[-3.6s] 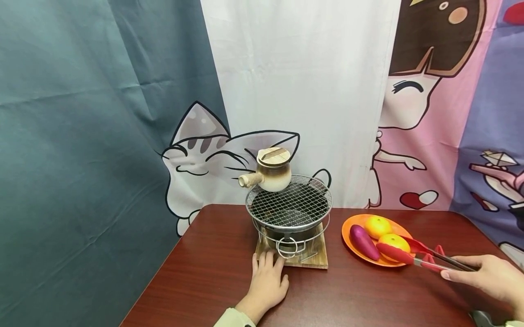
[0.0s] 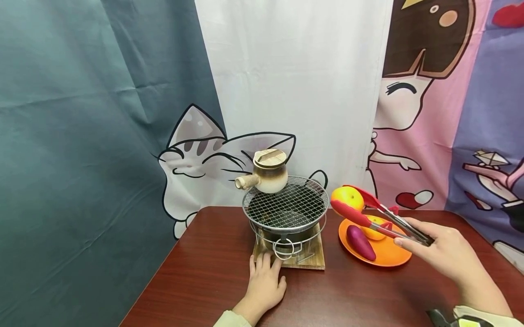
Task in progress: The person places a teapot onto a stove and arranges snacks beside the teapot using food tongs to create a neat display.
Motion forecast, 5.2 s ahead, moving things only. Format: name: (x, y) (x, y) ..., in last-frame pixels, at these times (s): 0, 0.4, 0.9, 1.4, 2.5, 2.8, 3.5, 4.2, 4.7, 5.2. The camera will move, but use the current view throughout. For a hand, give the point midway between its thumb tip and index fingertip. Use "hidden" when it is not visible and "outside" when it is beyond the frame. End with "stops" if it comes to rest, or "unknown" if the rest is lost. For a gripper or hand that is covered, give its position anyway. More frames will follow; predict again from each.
red-tipped metal tongs: (376, 227) (359, 219) (336, 212) (318, 207) (314, 206) (311, 208) (313, 211) (319, 210) (315, 203) (311, 208)
orange mandarin: (347, 200) (333, 194) (316, 189) (305, 185) (306, 189) (306, 189) (303, 191) (305, 190) (304, 183) (302, 190)
right hand: (400, 231) (383, 225) (359, 218) (340, 212) (334, 213) (333, 214) (335, 215) (339, 215) (335, 212) (332, 213)

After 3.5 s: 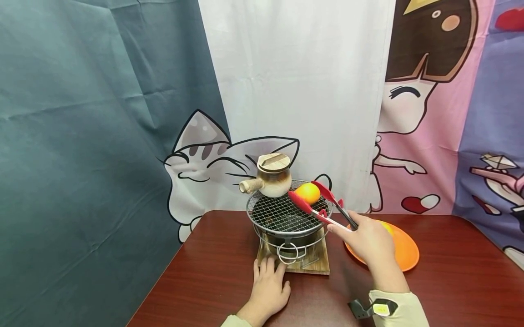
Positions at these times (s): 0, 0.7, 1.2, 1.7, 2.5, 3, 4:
red-tipped metal tongs: (317, 214) (322, 214) (319, 206) (315, 211) (321, 215) (320, 213) (334, 211)
right hand: (339, 219) (343, 218) (339, 215) (336, 217) (342, 219) (341, 219) (359, 218)

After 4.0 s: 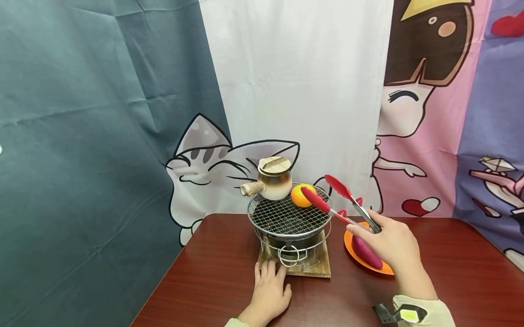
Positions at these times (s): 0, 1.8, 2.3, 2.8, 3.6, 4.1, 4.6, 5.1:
red-tipped metal tongs: (335, 213) hidden hidden hidden (388, 226) (381, 222) (365, 223) (357, 223)
orange mandarin: (385, 234) (385, 234) hidden hidden (371, 207) (360, 200) (342, 200) (336, 201)

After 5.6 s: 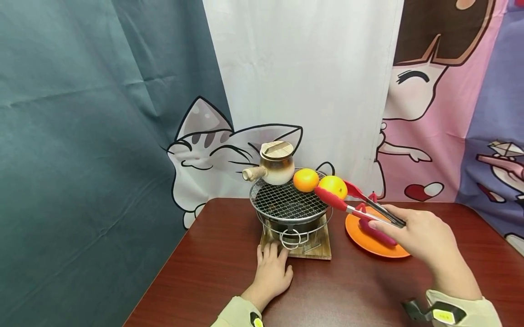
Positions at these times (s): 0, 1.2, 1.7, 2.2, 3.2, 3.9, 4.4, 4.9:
red-tipped metal tongs: (352, 210) (341, 215) (348, 216) (342, 216) (361, 214) (368, 225) (381, 226) (385, 231)
orange mandarin: (332, 189) (321, 194) stops
right hand: (379, 214) (363, 217) (372, 218) (365, 218) (388, 216) (397, 225) (413, 230) (418, 234)

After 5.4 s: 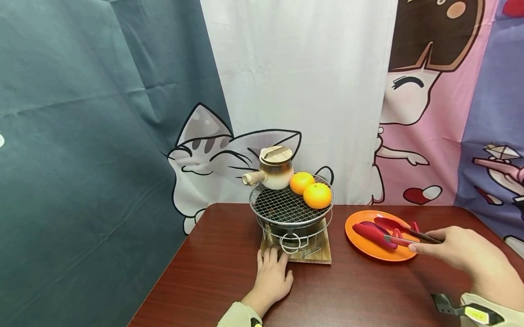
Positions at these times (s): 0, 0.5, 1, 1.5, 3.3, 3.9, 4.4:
red-tipped metal tongs: (389, 239) (392, 242) (392, 243) (391, 243) (394, 235) (392, 216) (388, 210)
purple sweet potato: (377, 234) (376, 233) (376, 233) (377, 232) (376, 228) (367, 201) (358, 190)
right hand: (419, 242) (421, 245) (420, 245) (421, 244) (422, 237) (420, 222) (418, 217)

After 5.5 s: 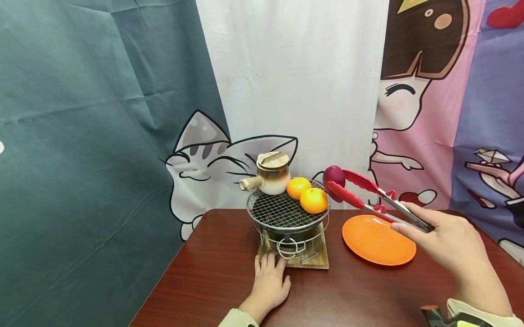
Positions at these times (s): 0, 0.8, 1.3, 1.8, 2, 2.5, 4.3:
red-tipped metal tongs: (370, 208) (359, 212) (353, 214) (350, 214) (349, 211) (345, 205) (362, 201)
purple sweet potato: (335, 183) (321, 185) (315, 186) hidden hidden hidden hidden
right hand: (400, 216) (388, 218) (383, 220) (379, 222) (376, 219) (371, 211) (388, 208)

